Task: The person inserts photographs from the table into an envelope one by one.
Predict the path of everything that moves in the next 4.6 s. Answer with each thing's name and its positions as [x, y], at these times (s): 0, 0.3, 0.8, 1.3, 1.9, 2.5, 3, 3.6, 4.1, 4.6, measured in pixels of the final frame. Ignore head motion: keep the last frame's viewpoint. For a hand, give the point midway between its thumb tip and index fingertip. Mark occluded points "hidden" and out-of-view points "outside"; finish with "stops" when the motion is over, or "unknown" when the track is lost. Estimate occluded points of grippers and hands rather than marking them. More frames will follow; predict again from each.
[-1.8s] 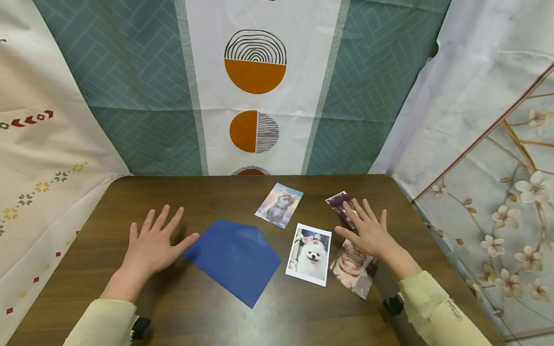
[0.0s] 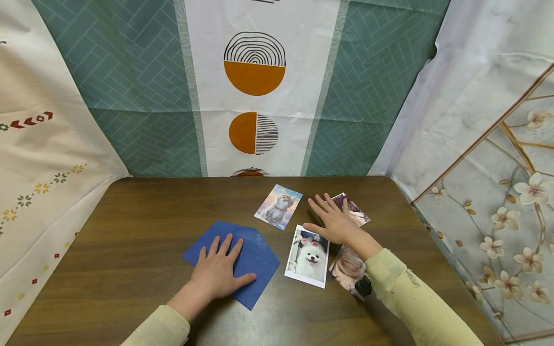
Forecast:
blue envelope: [232, 261] [232, 262] [228, 259] [226, 257] [223, 256] [219, 247] [215, 241] stops
left hand: [245, 259] [244, 260] [239, 260] [235, 259] [233, 256] [223, 254] [218, 248] [216, 239] [211, 235] [211, 231]
right hand: [305, 213] [299, 213] [291, 214] unknown

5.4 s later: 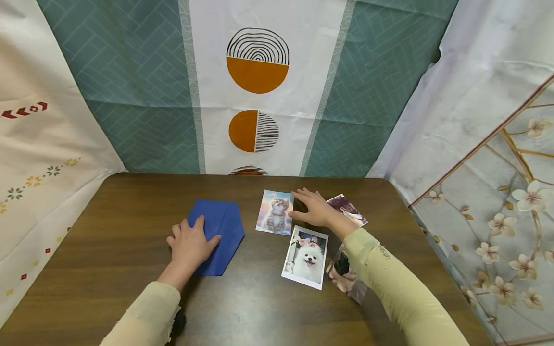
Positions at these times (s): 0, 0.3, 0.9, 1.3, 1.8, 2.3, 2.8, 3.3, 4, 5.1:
blue envelope: [211, 237] [211, 237] [210, 236] [208, 237] [208, 236] [207, 235] [207, 234] [205, 233] stops
left hand: [207, 228] [206, 227] [203, 226] [203, 228] [203, 228] [201, 225] [200, 226] [199, 221] [203, 216] [207, 218]
right hand: [288, 203] [289, 204] [289, 203] [289, 203] [290, 201] [291, 201] [291, 202] [291, 195] [291, 189] [287, 195]

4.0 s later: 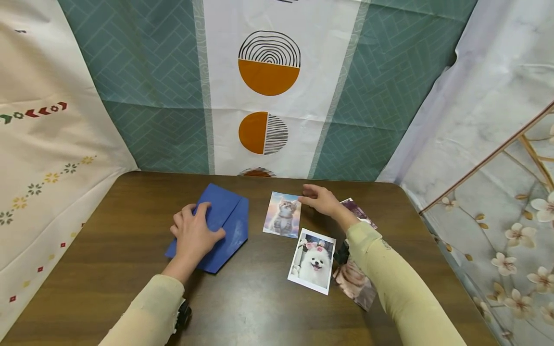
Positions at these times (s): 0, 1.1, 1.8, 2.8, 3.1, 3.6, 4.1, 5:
blue envelope: [212, 228] [212, 231] [213, 230] [214, 229] [218, 224] [222, 221] [225, 221] [231, 224]
kitten photograph: [283, 214] [280, 217] [281, 216] [276, 213] [278, 208] [287, 200] [272, 221] [262, 222]
left hand: [212, 216] [216, 218] [216, 218] [216, 218] [221, 212] [225, 209] [229, 206] [236, 205]
right hand: [299, 192] [295, 197] [295, 192] [294, 190] [297, 186] [307, 179] [288, 194] [279, 197]

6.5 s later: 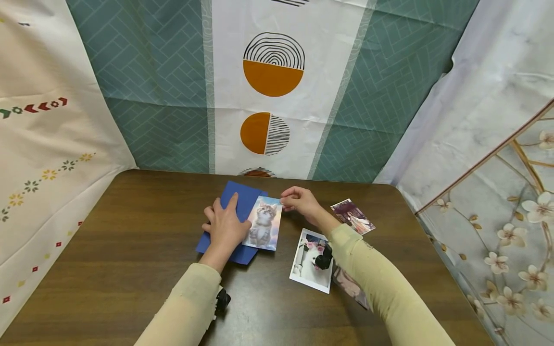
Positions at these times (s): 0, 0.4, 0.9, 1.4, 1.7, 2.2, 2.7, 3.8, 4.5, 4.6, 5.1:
blue envelope: [235, 222] [238, 221] [241, 220] [244, 219] [245, 219] [245, 219] [245, 218] [243, 215] [241, 214] [241, 214] hidden
kitten photograph: [262, 223] [260, 221] [260, 218] [259, 216] [260, 214] [259, 210] [260, 209] [255, 208] [254, 206] [254, 206] hidden
right hand: [279, 199] [273, 197] [269, 194] [266, 193] [266, 193] [265, 192] [267, 190] [304, 199] [327, 224] [329, 227] [326, 242]

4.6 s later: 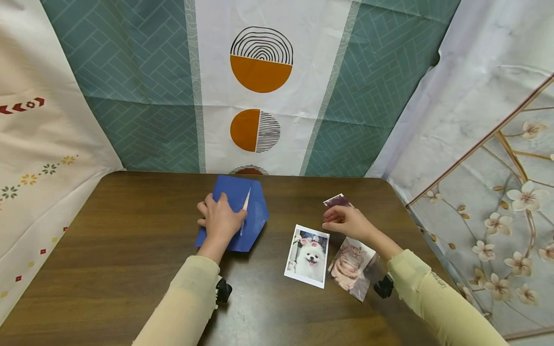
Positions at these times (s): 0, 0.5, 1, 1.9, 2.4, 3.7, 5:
white dog photograph: [307, 256] [307, 256] [307, 254] [297, 250] [298, 250] [298, 250] [295, 230]
right hand: [322, 223] [319, 238] [313, 238] [301, 222] [305, 221] [303, 228] [304, 201]

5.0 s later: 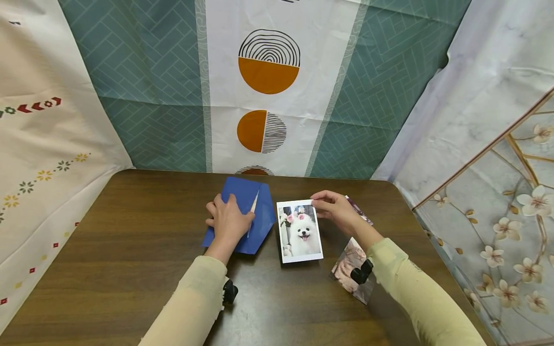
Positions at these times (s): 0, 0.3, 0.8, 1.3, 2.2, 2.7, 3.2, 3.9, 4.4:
white dog photograph: [299, 231] [290, 228] [280, 225] [270, 217] [267, 214] [266, 213] stops
right hand: [309, 202] [301, 200] [288, 200] [282, 194] [272, 191] [271, 191] [267, 191] stops

